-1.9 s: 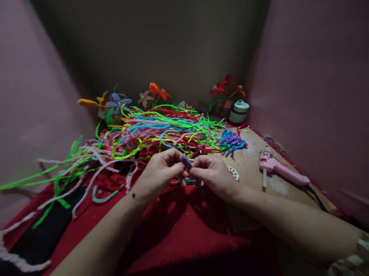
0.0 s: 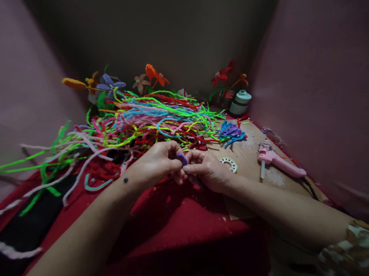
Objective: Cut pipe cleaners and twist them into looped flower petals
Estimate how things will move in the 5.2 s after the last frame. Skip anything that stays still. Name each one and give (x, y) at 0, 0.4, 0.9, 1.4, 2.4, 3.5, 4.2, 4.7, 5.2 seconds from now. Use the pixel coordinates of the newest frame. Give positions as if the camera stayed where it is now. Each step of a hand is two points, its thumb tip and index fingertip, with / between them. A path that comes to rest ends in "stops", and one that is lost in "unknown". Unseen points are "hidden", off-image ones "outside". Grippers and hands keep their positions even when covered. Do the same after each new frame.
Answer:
left hand: (185, 167)/(184, 160) (187, 166)/(186, 160) (188, 160)/(185, 156) (189, 158)/(187, 159) (191, 156)/(183, 164) (187, 158)/(184, 165) (188, 152)/(185, 155) (184, 157)/(181, 162) (187, 156)/(185, 160)
right hand: (183, 171)/(187, 166) (184, 169)/(184, 165) (185, 166)/(183, 167) (185, 165)/(183, 167) (188, 163)/(188, 165) (189, 164)/(187, 168) (181, 165)/(181, 171) (179, 170)/(182, 174) (180, 166)/(181, 172)

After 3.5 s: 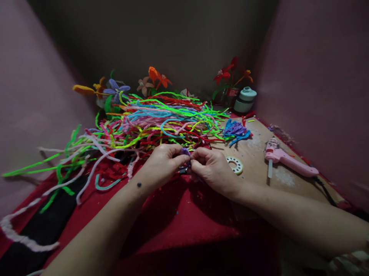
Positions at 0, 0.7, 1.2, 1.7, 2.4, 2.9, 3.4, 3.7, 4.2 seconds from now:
purple pipe cleaner petal: (186, 155) (188, 158) (187, 164) (187, 161) (192, 149) (195, 147) (200, 140) (202, 141) (204, 141)
left hand: (191, 158)/(188, 164) (191, 152)/(188, 155) (187, 157)/(185, 162) (190, 156)/(189, 160) (189, 147)/(188, 154) (183, 157)/(183, 161) (181, 140)/(181, 147) (201, 157)/(195, 163) (202, 156)/(200, 162)
right hand: (193, 164)/(191, 167) (185, 164)/(185, 171) (183, 170)/(186, 174) (184, 166)/(185, 172) (189, 155)/(193, 163) (192, 151)/(196, 157) (197, 145)/(199, 147) (194, 147)/(197, 149) (195, 147)/(204, 151)

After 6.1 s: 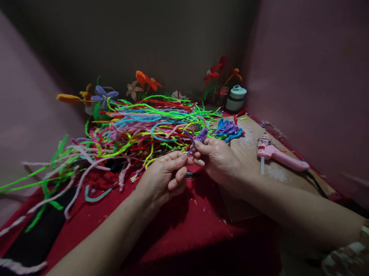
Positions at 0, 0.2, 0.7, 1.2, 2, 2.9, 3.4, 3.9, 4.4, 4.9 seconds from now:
purple pipe cleaner petal: (199, 138) (200, 137) (195, 141) (191, 145) (192, 146) (189, 145) (189, 145) (185, 154) (186, 154) (188, 150)
left hand: (188, 156)/(189, 164) (188, 157)/(191, 164) (181, 151)/(179, 152) (176, 154)/(177, 154) (165, 153)/(166, 156) (173, 155)/(177, 159) (186, 158)/(185, 152) (186, 157)/(184, 161) (184, 156)/(181, 166) (184, 158)/(185, 162)
right hand: (191, 141)/(197, 149) (192, 140)/(196, 147) (188, 146)/(193, 150) (185, 152)/(192, 159) (187, 154)/(190, 159) (185, 152)/(192, 160) (184, 153)/(184, 154) (187, 147)/(186, 150) (187, 146)/(184, 151) (183, 151)/(185, 157)

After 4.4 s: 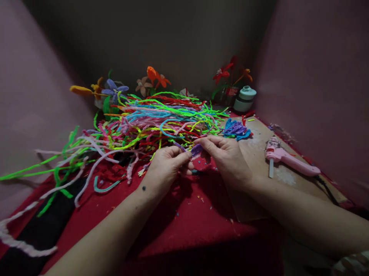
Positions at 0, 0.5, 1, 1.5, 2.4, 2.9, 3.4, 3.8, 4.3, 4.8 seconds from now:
purple pipe cleaner petal: (196, 150) (199, 147) (198, 149) (203, 150) (205, 150) (199, 150) (199, 154) (204, 150) (200, 140) (201, 143)
left hand: (194, 153)/(191, 163) (195, 154)/(195, 158) (196, 155)/(193, 154) (192, 160)/(198, 159) (194, 162)/(191, 167) (179, 144)/(181, 147) (191, 152)/(201, 174) (187, 166)/(184, 171) (196, 160)/(199, 169) (199, 162)/(199, 165)
right hand: (199, 143)/(194, 148) (194, 148)/(195, 154) (191, 152)/(194, 156) (193, 156)/(196, 161) (194, 157)/(195, 161) (195, 152)/(195, 154) (197, 157)/(195, 158) (196, 157)/(199, 161) (194, 153)/(196, 156) (195, 151)/(197, 155)

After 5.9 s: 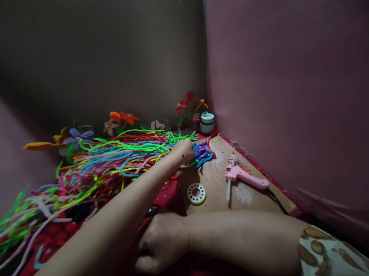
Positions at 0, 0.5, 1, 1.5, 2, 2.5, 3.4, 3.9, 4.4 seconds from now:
left hand: (191, 157)/(192, 159) (191, 155)/(191, 157) (190, 155)/(192, 158) (191, 153)/(189, 159) (195, 156)/(193, 160) (185, 164)/(187, 164) (192, 150)/(190, 150) (192, 150)/(190, 153) (192, 155)/(191, 155)
right hand: (132, 270)/(142, 263) (126, 273)/(135, 265) (126, 272)/(135, 265) (125, 269)/(135, 262) (124, 270)/(140, 261) (123, 274)/(144, 262) outside/(133, 265) outside/(131, 266) outside/(136, 267)

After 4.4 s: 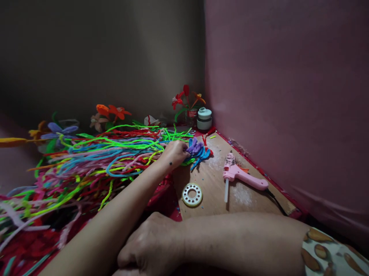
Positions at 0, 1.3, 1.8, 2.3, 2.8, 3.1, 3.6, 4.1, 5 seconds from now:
long blue pipe cleaner: hidden hidden hidden (122, 151) (128, 153) (115, 146) (90, 155) (84, 196) (139, 145)
left hand: (188, 153)/(187, 153) (133, 160)/(132, 144) (132, 170)/(135, 158) (130, 173)/(132, 160) (133, 171)/(132, 161) (133, 170)/(132, 160) (104, 162)/(108, 153) (67, 168)/(83, 175) (109, 201)/(116, 198)
right hand: outside (106, 243)/(129, 247) (144, 142)/(139, 144) (135, 152)/(137, 153) (139, 149)/(137, 152) (128, 126)/(130, 130) (101, 146)/(123, 146) (99, 220)/(105, 221) (116, 201)/(121, 196)

